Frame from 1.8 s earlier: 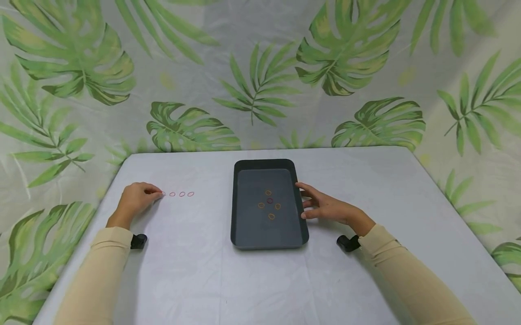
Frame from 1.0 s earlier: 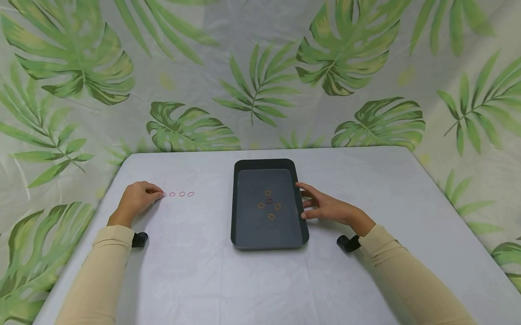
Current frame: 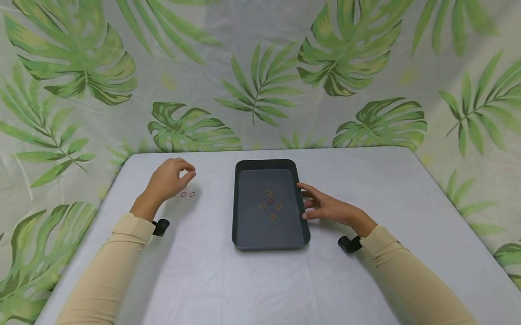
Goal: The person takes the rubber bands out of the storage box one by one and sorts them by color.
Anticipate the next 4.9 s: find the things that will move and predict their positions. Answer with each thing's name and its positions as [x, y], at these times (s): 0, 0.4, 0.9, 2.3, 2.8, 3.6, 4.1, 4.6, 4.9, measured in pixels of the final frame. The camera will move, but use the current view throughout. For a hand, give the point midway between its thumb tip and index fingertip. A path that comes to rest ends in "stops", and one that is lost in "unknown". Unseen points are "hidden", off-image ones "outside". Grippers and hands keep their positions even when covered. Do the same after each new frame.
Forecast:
left hand: [199, 173] [236, 177] [252, 185] [279, 196] stops

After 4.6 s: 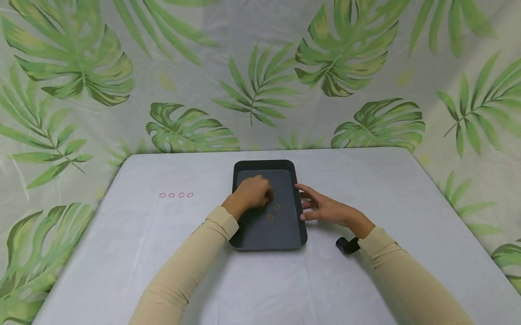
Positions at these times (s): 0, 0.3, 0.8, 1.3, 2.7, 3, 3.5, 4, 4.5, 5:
red rubber band: [269, 201] [269, 201] [277, 180] [250, 166] [201, 182] [200, 189] [200, 192] stops
left hand: [273, 199] [274, 199] [281, 179] [255, 167] [207, 182] [205, 186] [204, 190] stops

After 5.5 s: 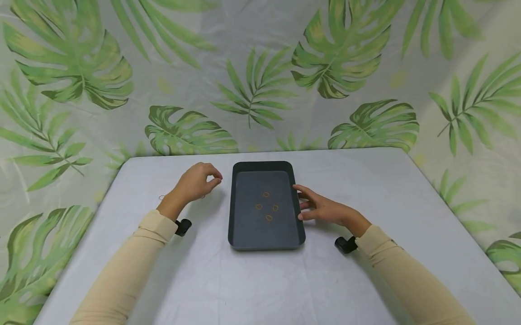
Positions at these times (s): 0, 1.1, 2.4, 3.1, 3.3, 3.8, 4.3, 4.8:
orange rubber band: [259, 206] [259, 207] [260, 206] [256, 197] [249, 190] [216, 183] [172, 189] [135, 195]
left hand: [226, 181] [263, 206] [264, 205] [260, 196] [252, 191] [219, 185] [177, 190] [141, 194]

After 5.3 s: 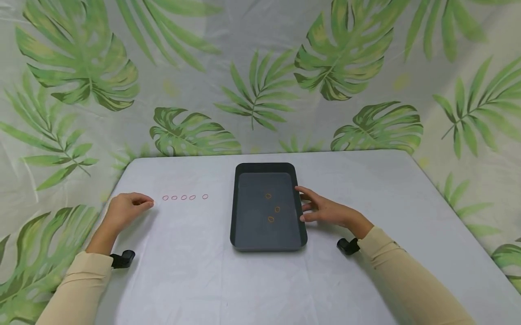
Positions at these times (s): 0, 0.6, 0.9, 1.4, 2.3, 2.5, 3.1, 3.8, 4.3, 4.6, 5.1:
orange rubber band: [154, 204] [163, 207] [163, 209] [161, 209] hidden hidden [164, 208] stops
left hand: [159, 203] [169, 205] [169, 207] [167, 207] [180, 180] [213, 180] [263, 190] [276, 191] [274, 194] stops

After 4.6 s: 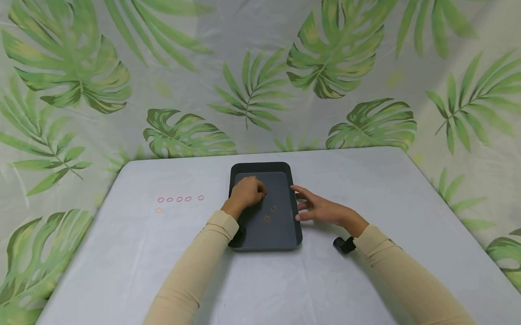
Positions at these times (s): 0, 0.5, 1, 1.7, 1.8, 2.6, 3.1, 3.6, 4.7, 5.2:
orange rubber band: [265, 196] [263, 195] [256, 187] [207, 204] [207, 204] [168, 203] [167, 207] stops
left hand: [270, 195] [268, 194] [259, 188] [210, 206] [209, 205] [172, 204] stops

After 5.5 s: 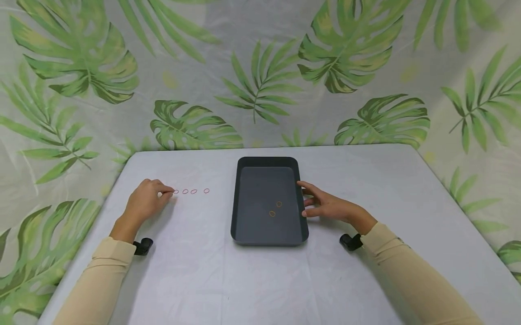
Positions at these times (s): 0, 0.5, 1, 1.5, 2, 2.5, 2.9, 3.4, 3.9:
orange rubber band: [272, 213] [272, 213] [272, 213] [272, 213] [272, 213] [272, 212] [277, 196] [241, 185] [201, 193]
left hand: [178, 192] [232, 184] [270, 189] [280, 200] [278, 212] [276, 210] [279, 193] [245, 184] [205, 191]

